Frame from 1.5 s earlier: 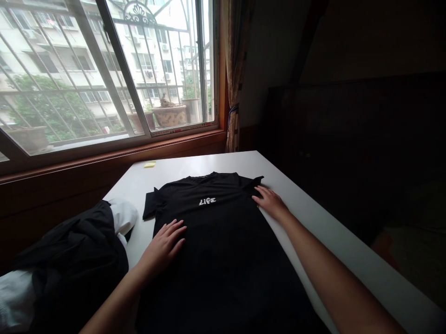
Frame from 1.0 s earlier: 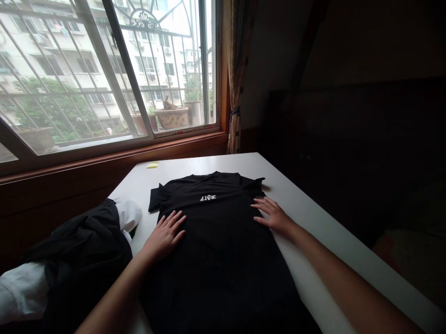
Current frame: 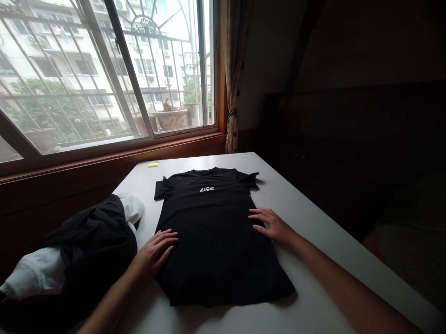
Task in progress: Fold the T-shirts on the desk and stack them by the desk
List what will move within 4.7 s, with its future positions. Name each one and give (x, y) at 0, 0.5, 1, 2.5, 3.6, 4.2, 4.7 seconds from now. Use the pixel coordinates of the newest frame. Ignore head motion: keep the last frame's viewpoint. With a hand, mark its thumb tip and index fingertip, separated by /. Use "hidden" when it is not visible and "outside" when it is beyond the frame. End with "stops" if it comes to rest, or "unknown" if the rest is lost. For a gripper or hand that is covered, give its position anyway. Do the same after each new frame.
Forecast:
black T-shirt with white print: (212, 214) (211, 212) (210, 211) (210, 216) (211, 224) stops
left hand: (173, 247)/(179, 241) (175, 240)/(180, 232) (170, 244)/(174, 237) (134, 254)/(137, 249) (134, 325)/(139, 319) (178, 292)/(187, 264) (178, 321)/(194, 292)
right hand: (254, 226)/(248, 217) (253, 218)/(246, 209) (253, 213)/(247, 206) (284, 250)/(277, 247) (280, 252)/(284, 261) (271, 254)/(277, 260) (271, 249)/(280, 258)

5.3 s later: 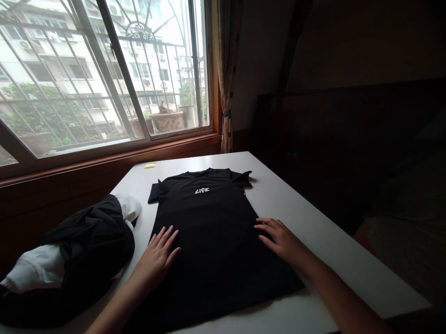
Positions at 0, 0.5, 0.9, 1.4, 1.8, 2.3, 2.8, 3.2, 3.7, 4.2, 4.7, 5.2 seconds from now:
left hand: (178, 250)/(179, 232) (176, 233)/(177, 217) (173, 232)/(174, 217) (176, 288)/(185, 269) (192, 299)/(195, 312) (194, 295)/(203, 303) (216, 275)/(212, 281) (184, 220)/(183, 210) (172, 214)/(174, 206) (237, 301)/(239, 283) (250, 306)/(255, 304) (254, 301)/(260, 312)
right hand: (261, 237)/(254, 228) (250, 228)/(244, 216) (247, 227)/(240, 215) (265, 268)/(255, 256) (236, 319)/(228, 293) (273, 282)/(257, 276) (305, 289)/(291, 287) (289, 301)/(287, 301) (268, 322)/(260, 326) (254, 233)/(250, 234) (257, 241)/(257, 242) (267, 260)/(260, 261)

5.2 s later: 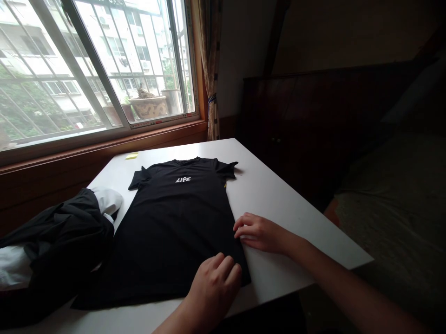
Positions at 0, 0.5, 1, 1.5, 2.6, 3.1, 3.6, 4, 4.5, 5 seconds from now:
left hand: (230, 274)/(234, 283) (235, 269)/(244, 273) (232, 272)/(242, 265) (233, 267)/(242, 261) (235, 270)/(245, 267) (240, 270)/(242, 274) (234, 272)/(239, 279) (234, 277)/(241, 286) stops
right hand: (243, 238)/(237, 240) (245, 247)/(238, 250) (247, 249)/(240, 250) (241, 245)/(235, 248) (242, 245)/(243, 254) (245, 247)/(245, 258) (245, 248)/(242, 255) (244, 226)/(237, 232) (236, 219)/(236, 226) (236, 219)/(239, 225)

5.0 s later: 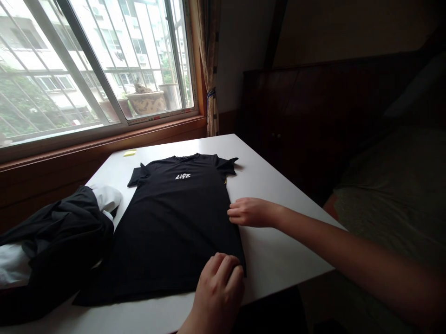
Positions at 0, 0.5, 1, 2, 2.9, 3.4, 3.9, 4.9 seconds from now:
left hand: (234, 272)/(245, 282) (239, 276)/(248, 279) (240, 271)/(251, 258) (232, 271)/(245, 264) (228, 263)/(239, 258) (230, 259)/(237, 259) (232, 267)/(244, 263) (236, 278)/(247, 277)
right hand: (237, 215)/(240, 221) (244, 218)/(244, 224) (244, 220)/(241, 223) (241, 223)/(235, 226) (241, 236)/(236, 240) (237, 237)/(235, 240) (243, 226)/(243, 232) (242, 227)/(243, 231)

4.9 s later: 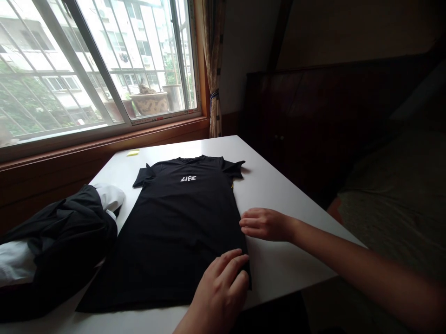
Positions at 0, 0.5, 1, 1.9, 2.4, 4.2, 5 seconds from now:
left hand: (240, 282)/(251, 281) (247, 284)/(251, 281) (251, 267)/(254, 246) (252, 269)/(255, 248) (250, 268)/(254, 249) (251, 269)/(256, 252) (256, 264)/(257, 237)

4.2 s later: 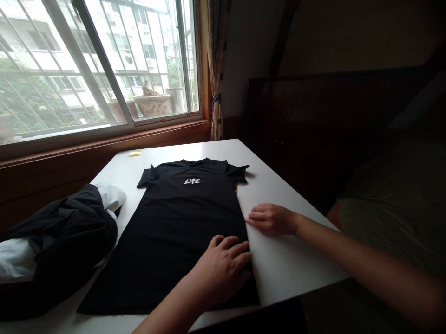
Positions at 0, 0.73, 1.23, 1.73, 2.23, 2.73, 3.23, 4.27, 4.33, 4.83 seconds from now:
left hand: (251, 273)/(256, 256) (255, 268)/(257, 240) (256, 269)/(257, 243) (250, 266)/(258, 255) (250, 257)/(253, 235) (259, 293)/(264, 260) (263, 298)/(268, 261) (255, 295)/(260, 257) (254, 295)/(258, 259) (258, 305)/(267, 283)
right hand: (255, 225)/(246, 223) (239, 192)/(234, 190) (240, 189)/(240, 193) (245, 192)/(239, 195) (247, 195)/(238, 194) (249, 193)/(238, 193) (229, 196)/(227, 187) (235, 187)/(231, 181) stops

